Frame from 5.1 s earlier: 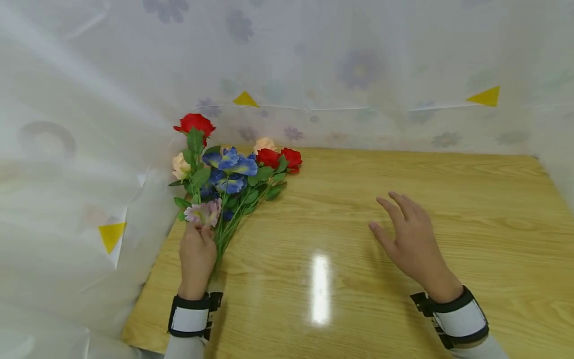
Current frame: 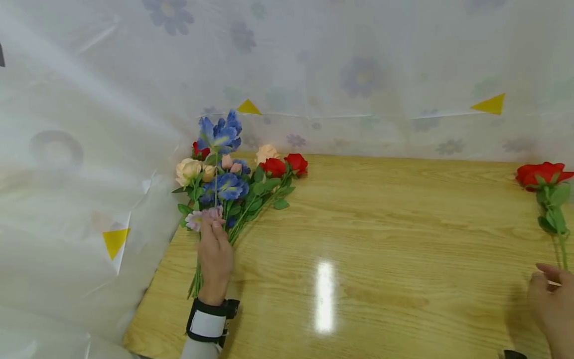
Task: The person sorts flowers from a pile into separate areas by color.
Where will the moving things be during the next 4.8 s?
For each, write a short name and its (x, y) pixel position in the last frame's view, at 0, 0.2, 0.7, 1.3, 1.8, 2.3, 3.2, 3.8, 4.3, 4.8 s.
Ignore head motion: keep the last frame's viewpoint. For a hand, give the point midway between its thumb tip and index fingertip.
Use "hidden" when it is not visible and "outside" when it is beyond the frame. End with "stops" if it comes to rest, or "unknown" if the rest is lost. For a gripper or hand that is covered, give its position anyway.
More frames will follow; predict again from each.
blue iris: (217, 160) (222, 154) (280, 176) (326, 190) (334, 185) (428, 179) (447, 198) (457, 208) stops
red rose: (275, 189) (275, 189) (275, 189) (275, 189) (275, 189) (275, 189) (275, 189) (272, 184) (277, 163) (289, 161)
left hand: (221, 220) (244, 218) (317, 239) (347, 258) (346, 249) (254, 235) (235, 236) (237, 230) (239, 227) (251, 230)
right hand: (534, 264) (499, 258) (388, 260) (340, 266) (362, 259) (443, 243) unknown

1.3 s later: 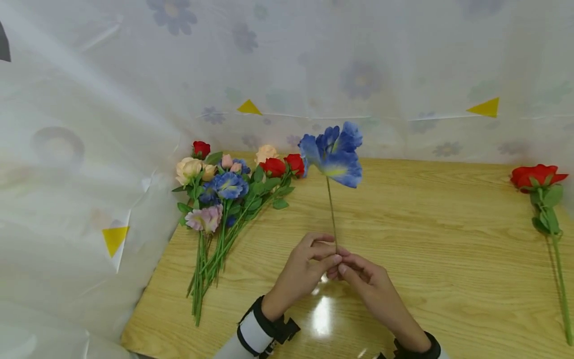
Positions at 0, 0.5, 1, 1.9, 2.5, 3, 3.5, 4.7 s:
blue iris: (329, 187) (337, 183) (427, 177) (445, 197) (455, 207) stops
red rose: (274, 189) (274, 189) (274, 189) (274, 189) (273, 183) (279, 162) (291, 160) (346, 177)
left hand: (347, 256) (346, 247) (254, 234) (235, 235) (237, 229) (240, 225) (252, 229) (347, 257)
right hand: (340, 264) (362, 257) (441, 242) unknown

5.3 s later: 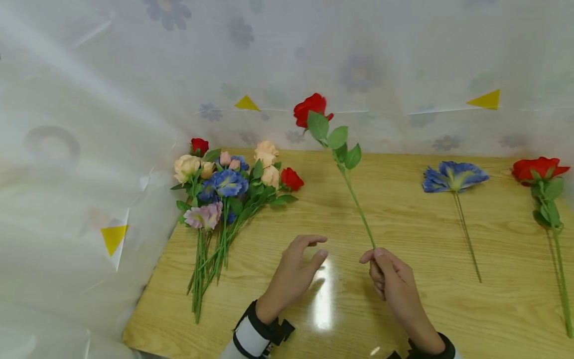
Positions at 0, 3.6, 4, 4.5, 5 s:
red rose: (345, 175) (553, 209) stops
red rose: (265, 197) (233, 162) (301, 176) (316, 207) (321, 209)
left hand: (329, 244) (245, 218) (305, 229) (351, 256) (350, 256)
right hand: (375, 257) (554, 274) (429, 253) (358, 278) (366, 276)

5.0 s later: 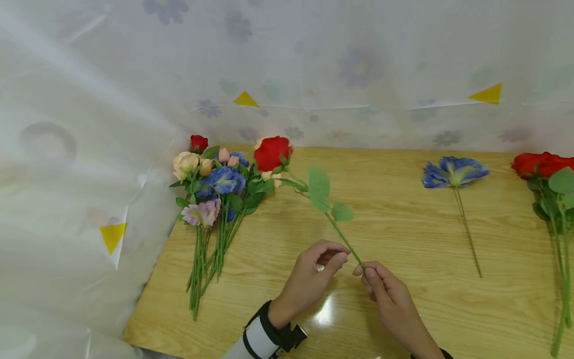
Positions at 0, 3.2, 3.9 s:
red rose: (321, 206) (558, 230) (558, 230)
blue iris: (225, 195) (227, 177) (307, 193)
left hand: (350, 253) (245, 219) (325, 240)
right hand: (366, 272) (526, 280) (360, 265)

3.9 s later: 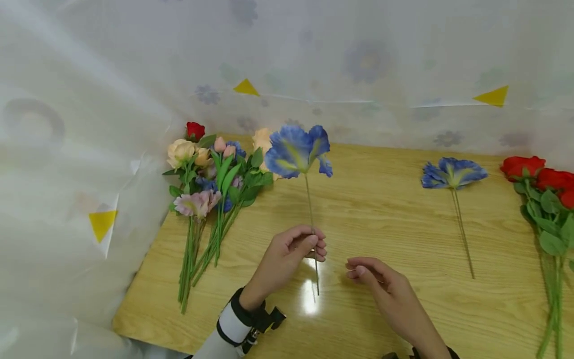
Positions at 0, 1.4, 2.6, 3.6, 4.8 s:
blue iris: (308, 189) (459, 195) (481, 218) (462, 226) (462, 226)
pink tulip: (220, 183) (220, 183) (220, 183) (219, 168) (356, 192)
left hand: (324, 239) (243, 229) (221, 238) (219, 219) (333, 253)
right hand: (358, 264) (461, 251) (508, 267) (493, 264) (351, 245)

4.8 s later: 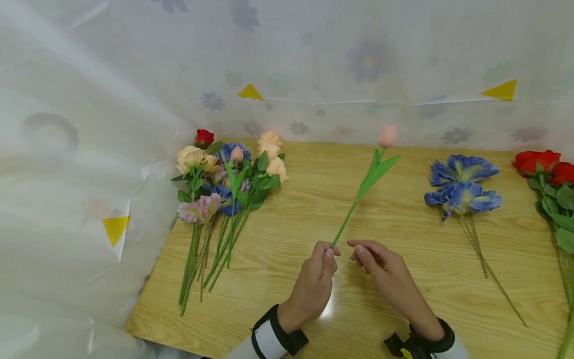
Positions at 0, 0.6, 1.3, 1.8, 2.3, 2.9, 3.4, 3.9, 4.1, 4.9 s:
pink tulip: (361, 192) (373, 202) (413, 214) (417, 217) stops
peach rose: (258, 177) (258, 177) (258, 177) (258, 177) (258, 177) (258, 177) (259, 177) (243, 160) (236, 155) (324, 182)
left hand: (339, 253) (342, 256) (239, 231) (233, 236) (236, 235) (234, 239) (237, 234) (246, 226) (258, 230) (342, 257)
right hand: (357, 245) (365, 250) (413, 246) (425, 248) (493, 277) (505, 278) (510, 272) unknown

